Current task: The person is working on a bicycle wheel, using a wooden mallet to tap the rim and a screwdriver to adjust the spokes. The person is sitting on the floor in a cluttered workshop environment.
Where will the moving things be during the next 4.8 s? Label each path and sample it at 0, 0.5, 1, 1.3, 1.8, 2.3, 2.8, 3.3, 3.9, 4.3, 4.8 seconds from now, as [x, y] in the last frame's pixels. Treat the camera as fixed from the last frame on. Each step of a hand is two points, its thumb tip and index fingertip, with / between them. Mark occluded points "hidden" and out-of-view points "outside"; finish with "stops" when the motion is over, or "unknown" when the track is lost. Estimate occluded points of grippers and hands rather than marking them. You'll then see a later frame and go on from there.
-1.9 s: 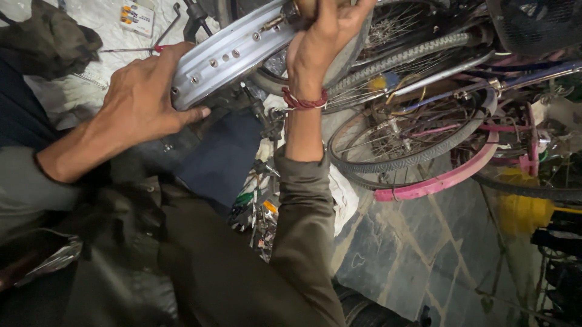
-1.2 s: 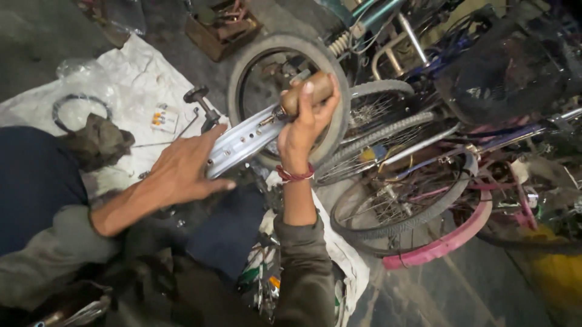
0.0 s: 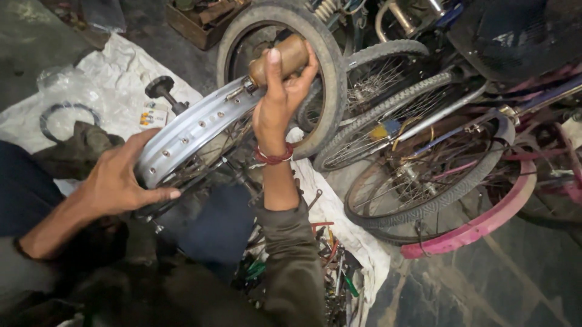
silver spoked wheel rim: [200, 129] [201, 137] [205, 138] [202, 139] [204, 136] [206, 129] [213, 130] stops
wooden-handled screwdriver: [275, 64] [271, 69] [265, 75] [263, 70] [274, 68] [281, 69] [270, 69] [266, 77] [263, 79] [269, 77] [246, 87]
left hand: [175, 193]/[158, 127] [179, 198]/[161, 136] [182, 195]/[168, 135] [182, 194]/[166, 131] [181, 192]/[164, 131] [181, 185]/[165, 122] [192, 186]/[179, 119] [196, 187]/[191, 116] [198, 186]/[188, 116] [198, 184]/[189, 115] [200, 179]/[195, 111]
right hand: [276, 55]/[305, 40] [272, 62]/[296, 45] [262, 68]/[288, 49] [257, 64]/[290, 39] [270, 63]/[300, 46] [279, 59]/[307, 45] [274, 59]/[295, 44] [273, 68]/[297, 49] [268, 69]/[293, 49] [275, 67]/[302, 46] [249, 74]/[264, 62]

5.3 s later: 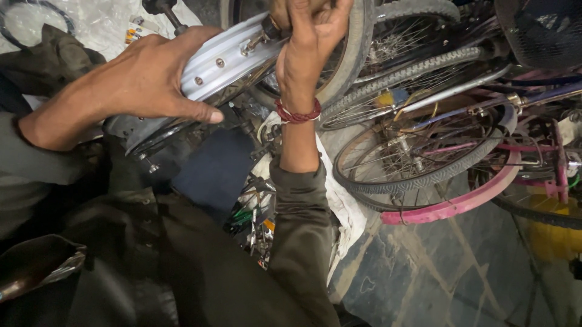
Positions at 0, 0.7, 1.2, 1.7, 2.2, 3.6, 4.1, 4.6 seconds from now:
silver spoked wheel rim: [231, 62] [219, 66] [224, 68] [215, 72] [216, 70] [215, 74] [213, 72] [210, 71]
wooden-handled screwdriver: [284, 15] [260, 21] [270, 27] [296, 10] [304, 9] [290, 15] [271, 19] [277, 21]
left hand: [212, 121]/[215, 32] [213, 118]/[216, 31] [216, 117]/[212, 15] [172, 136]/[150, 65] [173, 132]/[149, 68] [180, 132]/[160, 63] [182, 129]/[164, 59] [184, 125]/[165, 55]
right hand: outside [264, 5]/outside [284, 6]/outside outside outside outside outside outside

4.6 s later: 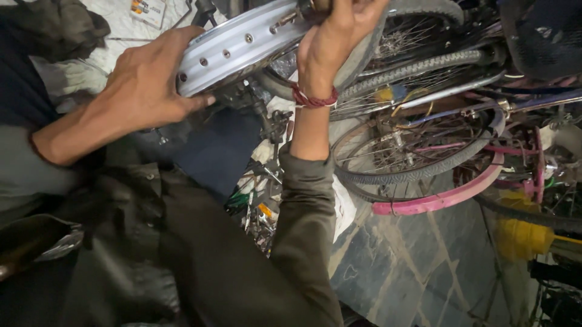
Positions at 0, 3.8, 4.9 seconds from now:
silver spoked wheel rim: [240, 49] [204, 104] [222, 94]
wooden-handled screwdriver: [314, 5] hidden [311, 87]
left hand: [207, 101]/[198, 26] [172, 132]/[157, 94] [182, 130]/[175, 88]

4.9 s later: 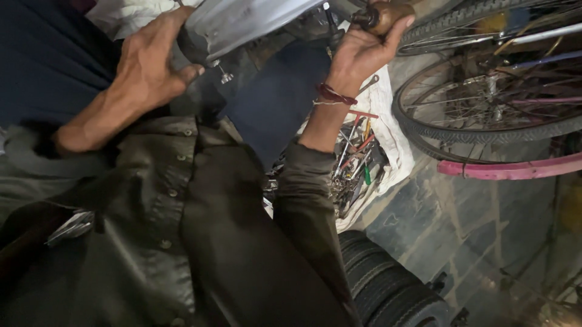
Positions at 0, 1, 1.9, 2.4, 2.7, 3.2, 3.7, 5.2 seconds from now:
silver spoked wheel rim: [255, 23] [247, 26] outside outside outside [310, 0] outside [277, 10]
wooden-handled screwdriver: [384, 16] [385, 16] [371, 37] [367, 41] [373, 30] [367, 42] [389, 126] [319, 105]
left hand: [203, 72]/[190, 10] [206, 69]/[190, 7] [223, 72]/outside [214, 67]/outside [200, 69]/outside [204, 77]/[175, 11] [197, 75]/outside [220, 76]/[185, 23]
right hand: [410, 23]/[401, 3] [414, 25]/[405, 5] [395, 41]/[395, 28] [388, 43]/[389, 30] [393, 35]/[394, 22] [385, 56]/[382, 35] [383, 70]/[377, 54] [317, 103]/[333, 107]

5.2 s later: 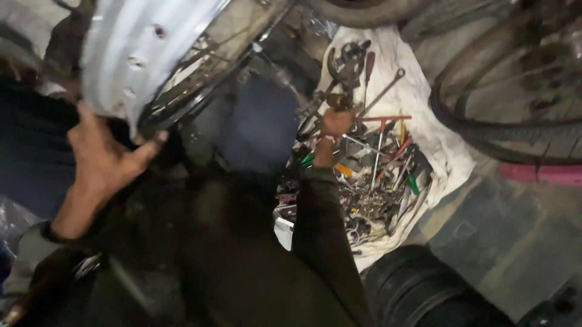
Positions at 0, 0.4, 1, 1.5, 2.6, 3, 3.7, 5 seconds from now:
silver spoked wheel rim: [168, 55] [135, 21] [61, 171] stops
dirty olive-grey rag: [39, 38] [39, 38] outside outside [8, 50] [318, 120] [278, 182] [233, 160]
left hand: [162, 132]/[106, 98] [151, 161]/[113, 91] outside outside outside [75, 137]/[64, 95] [207, 273]/[228, 239] [242, 179]/[242, 147]
right hand: [333, 99]/[355, 98] [344, 111]/[372, 108] [301, 60]/[336, 40] [322, 72]/[351, 53] outside [330, 179]/[347, 154] [282, 233]/[277, 182] [202, 271]/[259, 193]

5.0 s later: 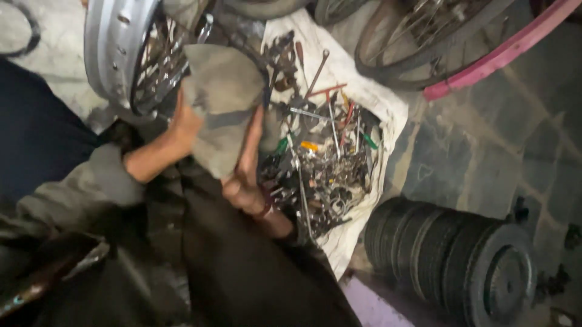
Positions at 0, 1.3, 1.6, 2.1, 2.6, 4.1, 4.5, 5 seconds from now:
silver spoked wheel rim: [141, 50] [141, 50] [90, 31] [87, 39] [88, 18] outside outside outside
dirty olive-grey rag: [226, 107] [288, 52] [260, 60] stops
left hand: [238, 121]/[232, 85] [58, 89]/[12, 49] [125, 92]/[51, 33] [129, 96]/[53, 39] [130, 91]/[45, 33] [128, 74]/[46, 19] [127, 70]/outside [128, 122]/[65, 81]
right hand: [230, 182]/[257, 115] [302, 48]/[301, 44] [207, 33]/[210, 9] [202, 39]/[208, 14] [195, 30]/[206, 13] [195, 33]/[205, 16] [197, 36]/[201, 17] [191, 26]/[203, 16]

